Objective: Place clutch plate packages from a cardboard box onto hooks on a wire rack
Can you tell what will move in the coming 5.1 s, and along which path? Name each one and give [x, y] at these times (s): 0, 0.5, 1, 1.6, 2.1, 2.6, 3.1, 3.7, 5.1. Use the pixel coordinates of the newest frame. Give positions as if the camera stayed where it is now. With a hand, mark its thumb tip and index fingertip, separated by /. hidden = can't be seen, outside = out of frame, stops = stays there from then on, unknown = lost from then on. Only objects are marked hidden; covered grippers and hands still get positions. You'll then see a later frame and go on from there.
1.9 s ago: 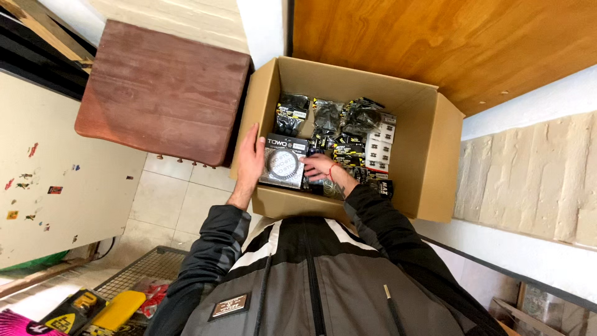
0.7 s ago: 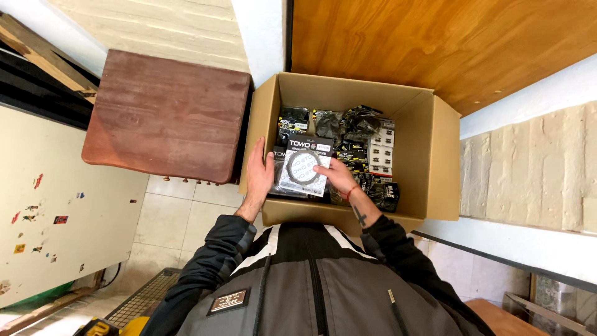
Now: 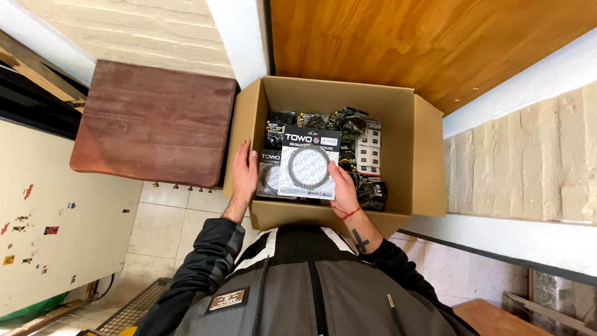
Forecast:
TOWO clutch plate package: [310, 163] [309, 160] [294, 171] [236, 190] [174, 209] [120, 224] [85, 244] [12, 276] outside
left hand: [252, 153]/[249, 140] [247, 152]/[253, 144] [283, 192]/[277, 174] [231, 215]/[222, 204] [166, 234]/[156, 220] [114, 252]/[98, 235] [81, 271]/[66, 259] [12, 298]/outside outside
right hand: [332, 162]/[325, 162] [333, 161]/[325, 159] [319, 166]/[312, 164] [262, 211]/[257, 203] [204, 223]/[202, 218] [159, 224]/[152, 215] [129, 225]/[121, 221] [59, 244]/[50, 246] outside

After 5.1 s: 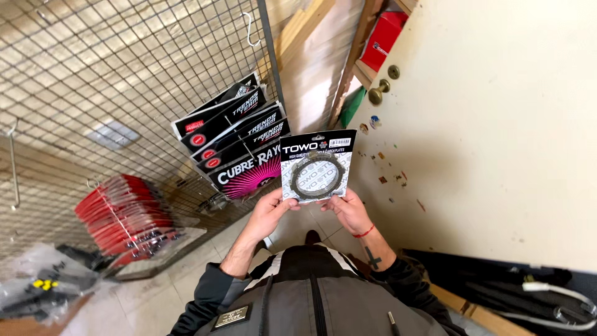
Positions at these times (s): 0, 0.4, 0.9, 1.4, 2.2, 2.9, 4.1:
TOWO clutch plate package: [316, 167] [309, 161] [305, 131] [287, 80] outside [238, 5] [307, 65]
left hand: [296, 200]/[300, 192] [288, 196]/[290, 184] [255, 232]/[258, 232] [242, 266]/[246, 268] [256, 255]/[262, 254] [253, 245]/[259, 245] [256, 226]/[262, 228]
right hand: [332, 196]/[328, 189] [321, 187]/[314, 181] [314, 163]/[310, 160] [301, 117]/[297, 133] [269, 40]/[269, 51] [275, 45]/[273, 55] [316, 92]/[317, 100]

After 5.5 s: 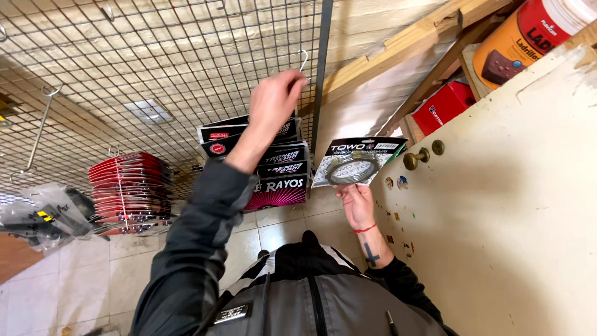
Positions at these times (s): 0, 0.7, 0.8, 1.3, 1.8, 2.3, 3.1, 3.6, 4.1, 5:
TOWO clutch plate package: [354, 163] [356, 163] [355, 161] [345, 158] [335, 157] [335, 150] [288, 101] [308, 104] [335, 125] [294, 160]
white metal S-hook: [302, 65] [300, 53] [298, 50] [259, 68] [251, 69] [250, 52] [250, 56] [250, 51] [224, 48] [136, 70]
left hand: [306, 82]/[306, 79] [300, 57]/[299, 62] [299, 55]/[298, 61] [264, 75]/[260, 74] [251, 75]/[247, 73] [250, 54]/[247, 55] [240, 62]/[236, 58] [253, 56]/[247, 54] [227, 52]/[223, 50] [134, 75]/[132, 74]
right hand: [349, 183]/[345, 179] [352, 183]/[347, 191] [350, 183]/[346, 191] [342, 175]/[337, 171] [331, 175]/[327, 169] [332, 168]/[325, 162] [305, 132]/[301, 137] [319, 132]/[315, 132] [339, 149]/[335, 142] [297, 185]/[293, 178]

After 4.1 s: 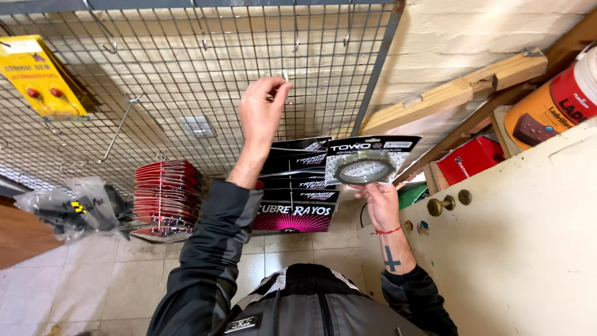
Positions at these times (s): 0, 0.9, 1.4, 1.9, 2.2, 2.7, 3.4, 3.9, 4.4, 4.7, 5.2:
TOWO clutch plate package: [367, 161] [324, 188] [308, 203] [292, 172] [287, 160] [232, 161] [219, 135] [241, 138] [242, 142] stops
white metal S-hook: [285, 81] [204, 90] [207, 90] [214, 95] [217, 96] [217, 96] [217, 96] [211, 92] [202, 87] [198, 81] [192, 91]
left hand: [288, 85]/[286, 83] [204, 94]/[203, 93] [207, 92]/[207, 92] [208, 97]/[204, 97] [203, 99]/[205, 100] [213, 169]/[206, 160] [201, 146]/[200, 132] [215, 95]/[207, 81] [201, 88]/[196, 82] [197, 83]/[191, 75] [192, 89]/[188, 87]
right hand: [367, 185]/[364, 178] [323, 213]/[320, 206] [306, 227]/[304, 221] [296, 204]/[293, 202] [295, 200]/[293, 196] [265, 190]/[276, 165] [252, 126]/[246, 119] [273, 129]/[267, 125] [269, 134]/[265, 131] stops

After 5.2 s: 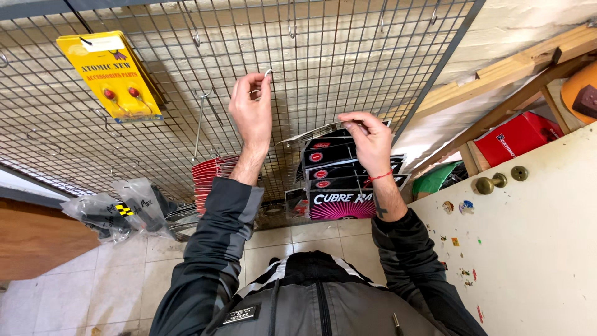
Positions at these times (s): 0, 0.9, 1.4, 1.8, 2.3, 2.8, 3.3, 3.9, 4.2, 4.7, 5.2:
TOWO clutch plate package: [318, 132] [295, 130] [278, 131] [276, 130] [274, 130] [271, 122] stops
left hand: [266, 78]/[263, 76] [270, 90]/[264, 88] [254, 142]/[249, 133] [256, 141]/[251, 134] [257, 137]/[252, 133] [251, 136]/[239, 132] [260, 150]/[258, 145] [281, 209]/[286, 204] [293, 241]/[299, 241] [253, 277]/[248, 284] [242, 285]/[237, 294]
right hand: [345, 121]/[342, 117] [320, 119]/[318, 113] [307, 115]/[306, 110] [306, 112]/[304, 107] [300, 112]/[300, 105] [308, 114]/[313, 101] [324, 149]/[321, 140] [346, 241]/[340, 231] [345, 261]/[344, 255] [353, 297]/[351, 299] [304, 223]/[297, 223]

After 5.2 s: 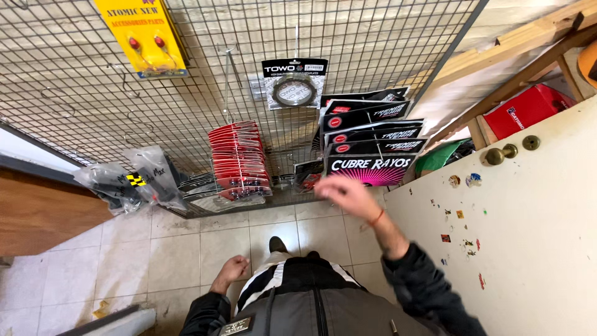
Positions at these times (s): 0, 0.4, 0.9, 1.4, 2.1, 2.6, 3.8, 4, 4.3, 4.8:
TOWO clutch plate package: [294, 85] [294, 85] [293, 81] [292, 87] [293, 99] [297, 166] [234, 164] [235, 157] [235, 153] [229, 152]
left hand: [253, 256]/[248, 265] [239, 248]/[242, 252] [234, 254]/[236, 255] [242, 251]/[246, 253] [245, 248]/[246, 252] [251, 216]/[256, 221] [203, 175]/[213, 168] [197, 164]/[208, 165] [200, 161]/[208, 163] [193, 158]/[200, 164]
right hand: [322, 190]/[314, 190] [325, 69]/[327, 52] [316, 64]/[335, 59] [314, 73]/[312, 67] [316, 72]/[317, 73] [318, 136]/[314, 129] [264, 184]/[267, 168] [268, 178]/[271, 164] [269, 173]/[272, 160] [263, 171]/[265, 157]

